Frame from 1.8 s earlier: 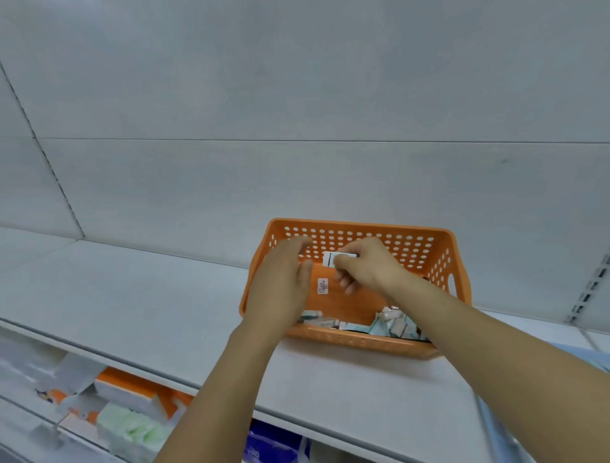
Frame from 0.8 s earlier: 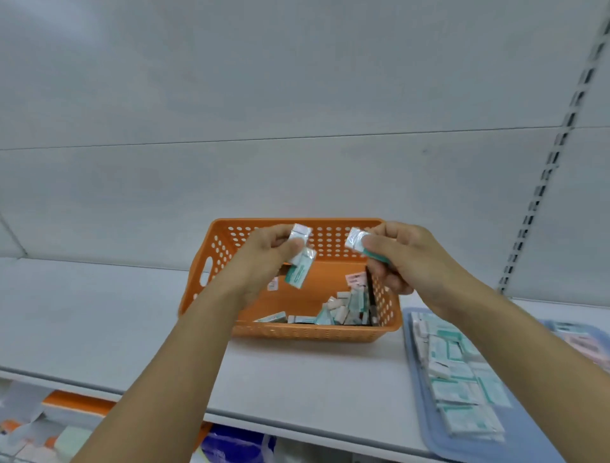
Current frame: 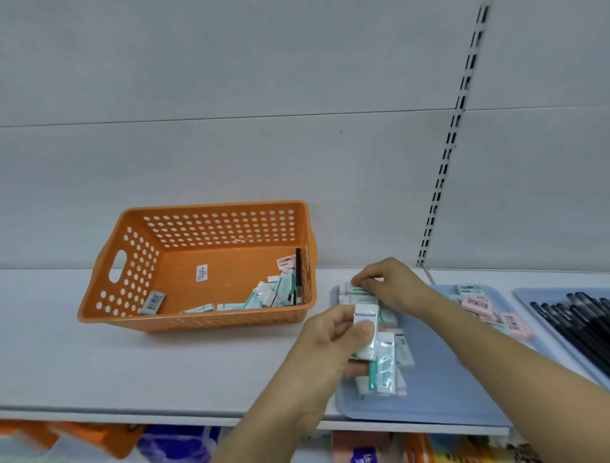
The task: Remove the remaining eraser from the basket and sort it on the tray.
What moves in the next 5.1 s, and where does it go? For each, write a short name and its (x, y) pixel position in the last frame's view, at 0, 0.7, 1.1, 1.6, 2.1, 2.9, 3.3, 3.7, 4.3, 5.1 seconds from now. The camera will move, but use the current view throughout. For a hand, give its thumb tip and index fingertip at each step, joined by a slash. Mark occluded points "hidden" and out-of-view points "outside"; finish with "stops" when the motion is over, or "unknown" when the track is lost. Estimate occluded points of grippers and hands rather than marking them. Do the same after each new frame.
white and green eraser: (365, 329) (363, 334) (375, 358) (383, 363) (370, 366) hidden hidden hidden hidden hidden
white and green eraser: (383, 363) (423, 309) (416, 314) (387, 337) hidden hidden hidden (398, 344) stops
white and green eraser: hidden hidden hidden hidden hidden hidden (277, 251) (353, 207) (386, 302) hidden
white and green eraser: hidden hidden hidden hidden hidden hidden (248, 255) (326, 221) (329, 239) (324, 251)
white and green eraser: hidden hidden hidden hidden hidden hidden (247, 265) (333, 237) (326, 266) (323, 281)
left hand: (370, 323)/(379, 313) (372, 334)/(378, 320) (401, 380)/(387, 332) (373, 366)/(385, 345) (382, 375)/(388, 347) (278, 304)/(278, 284) (261, 248)/(264, 233) (322, 209)/(339, 205) (322, 238)/(325, 227) (327, 251)/(323, 232)
right hand: (363, 282)/(352, 285) (412, 292)/(404, 293) (414, 312)/(413, 300) (396, 328)/(388, 328) (380, 328)/(394, 317) (293, 259)/(301, 231) (277, 263)/(276, 222) (350, 216)/(345, 193) (384, 285)/(396, 305) (355, 295)/(363, 297)

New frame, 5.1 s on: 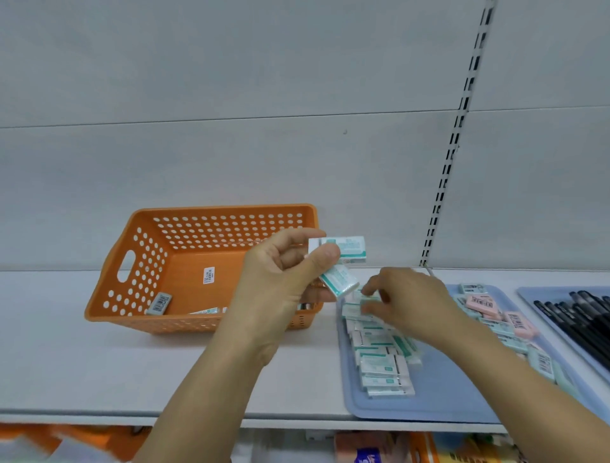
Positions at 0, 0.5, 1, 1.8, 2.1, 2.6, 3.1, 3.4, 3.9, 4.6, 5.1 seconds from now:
white and green eraser: (340, 249) (418, 301) (413, 320) (392, 331) (377, 343) (377, 343) (377, 343) (377, 343) (377, 343) hidden hidden
white and green eraser: (337, 280) (390, 327) (369, 326) (369, 319) (369, 319) (369, 319) (369, 319) (369, 319) (369, 319) hidden hidden
white and green eraser: hidden hidden hidden hidden hidden hidden hidden (290, 244) (382, 232) (420, 314) hidden
white and green eraser: hidden hidden hidden hidden hidden hidden hidden (293, 272) (323, 297) (374, 340) (382, 325)
left hand: (338, 250)/(333, 231) (384, 322)/(385, 295) (365, 326)/(362, 309) (348, 326)/(368, 289) (353, 343)/(369, 323) (301, 290)/(293, 262) (304, 288)/(297, 275) (290, 255)/(292, 246) (389, 254)/(384, 232) (371, 343)/(365, 332) (370, 317)/(366, 309)
right hand: (361, 295)/(369, 296) (413, 293)/(402, 295) (418, 325)/(409, 308) (392, 331)/(387, 318) (380, 322)/(370, 313) (300, 274)/(317, 237) (305, 280)/(312, 236) (298, 279)/(303, 244) (382, 256)/(378, 241) (417, 324)/(421, 316) (390, 340)/(368, 305)

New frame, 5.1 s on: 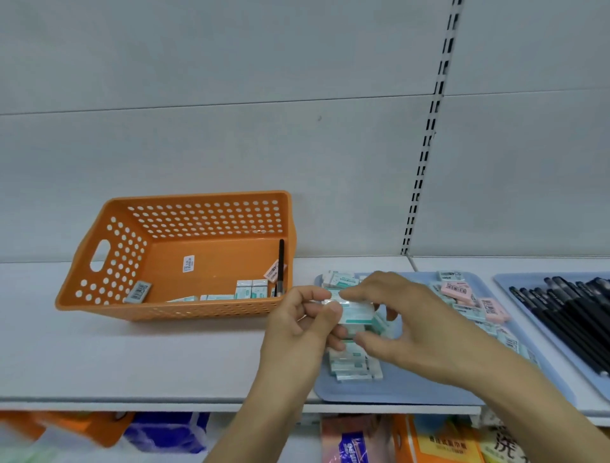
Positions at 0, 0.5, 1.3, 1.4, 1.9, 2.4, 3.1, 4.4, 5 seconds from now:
orange plastic basket: (183, 256) (183, 256) (196, 265) (197, 264) (199, 261) (204, 260) (192, 259) stops
white and green eraser: (352, 312) (348, 329) hidden hidden hidden hidden hidden hidden hidden
bunch of pink and teal erasers: hidden hidden (133, 314) (133, 314) (129, 296) (131, 314) (206, 204) (457, 284) hidden
white and green eraser: hidden hidden (165, 302) hidden hidden hidden hidden (416, 278) (392, 289)
left hand: (336, 304)/(332, 296) (124, 241)/(112, 215) (81, 261)/(70, 239) (83, 261)/(70, 238) (83, 261)/(72, 238) (84, 256)/(73, 235) (186, 206)/(191, 192) (395, 278)/(402, 258) (378, 292)/(381, 276)
right hand: (354, 326)/(333, 292) (333, 279)/(329, 277) (168, 299)/(183, 302) (144, 306)/(169, 307) (117, 298)/(120, 282) (122, 316)/(127, 312) (207, 203)/(196, 210) (456, 281)/(461, 289) (396, 302)/(382, 272)

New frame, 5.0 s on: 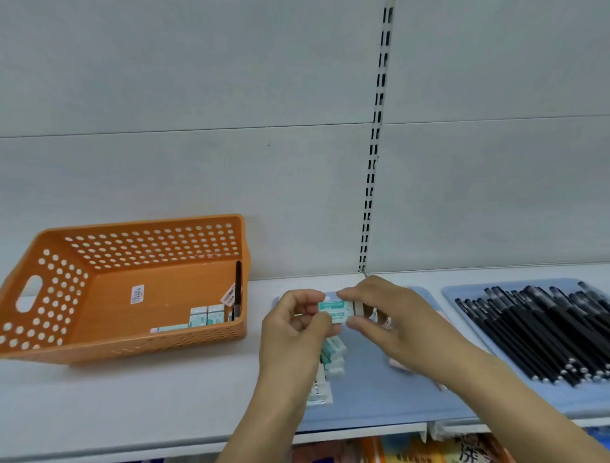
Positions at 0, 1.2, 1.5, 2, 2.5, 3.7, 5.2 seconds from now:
orange plastic basket: (129, 289) (129, 289) (129, 289) (135, 287) (107, 290) (107, 290) (127, 291)
white and green eraser: (335, 310) (294, 352) hidden hidden hidden hidden hidden
pair of white and green erasers: (207, 316) (207, 316) (207, 316) (211, 318) (190, 277) (310, 311) hidden
left hand: (324, 314)/(326, 297) (302, 353)/(296, 309) (252, 349)/(267, 322) (215, 310)/(223, 300) (186, 266)/(184, 259) (251, 304)/(257, 295) (167, 335)/(176, 352)
right hand: (340, 324)/(328, 294) (314, 322)/(319, 306) (292, 291)/(300, 297) (235, 273)/(241, 257) (200, 269)/(221, 226) (298, 318)/(302, 317) (227, 265)/(245, 255)

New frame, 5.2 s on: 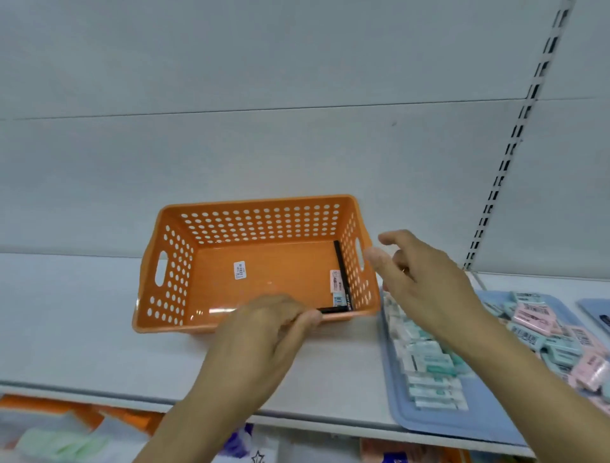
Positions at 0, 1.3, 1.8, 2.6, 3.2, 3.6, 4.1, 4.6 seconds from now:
orange plastic basket: (257, 264) (256, 283) (258, 266) stops
bunch of black pens: (332, 309) (295, 325) (289, 227) (516, 219) outside outside stops
black pen: hidden (289, 334) (267, 220) (484, 256) outside outside outside hidden
left hand: (318, 314)/(310, 330) (313, 332)/(312, 321) (290, 205)/(298, 209) (512, 207)/(516, 214) outside outside outside (496, 301)/(517, 297)
right hand: (366, 249)/(371, 240) (358, 248)/(362, 256) (353, 226)/(358, 224) outside/(580, 209) outside outside outside (543, 308)/(538, 311)

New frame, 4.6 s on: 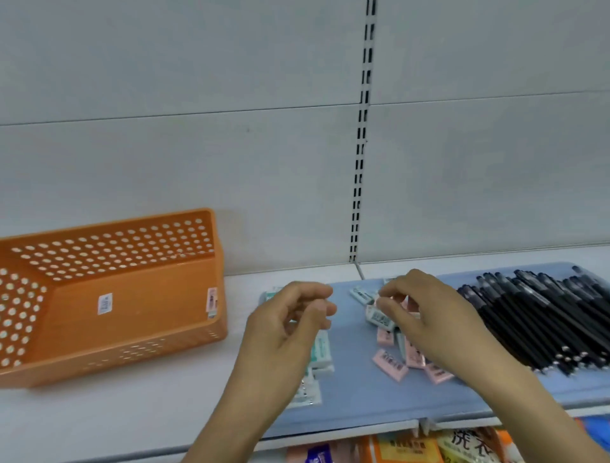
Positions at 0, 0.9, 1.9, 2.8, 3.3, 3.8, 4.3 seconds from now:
orange plastic basket: (107, 298) (117, 307) (134, 295) (101, 300) stops
pink eraser: (212, 301) hidden (112, 303) (313, 306) (387, 301) (384, 300) (379, 299)
white and green eraser: (120, 348) (120, 348) (79, 321) (288, 331) (284, 337) (243, 350) hidden
left hand: (321, 299)/(335, 293) outside outside (288, 344)/(297, 308) (282, 347)/(293, 336) (192, 312)/(209, 296) (113, 301)/(136, 287)
right hand: (380, 295)/(379, 298) (203, 302)/(196, 294) (87, 312)/(93, 328) (300, 310)/(295, 330) (404, 306)/(399, 303) (294, 268)/(295, 254) (237, 280)/(241, 273)

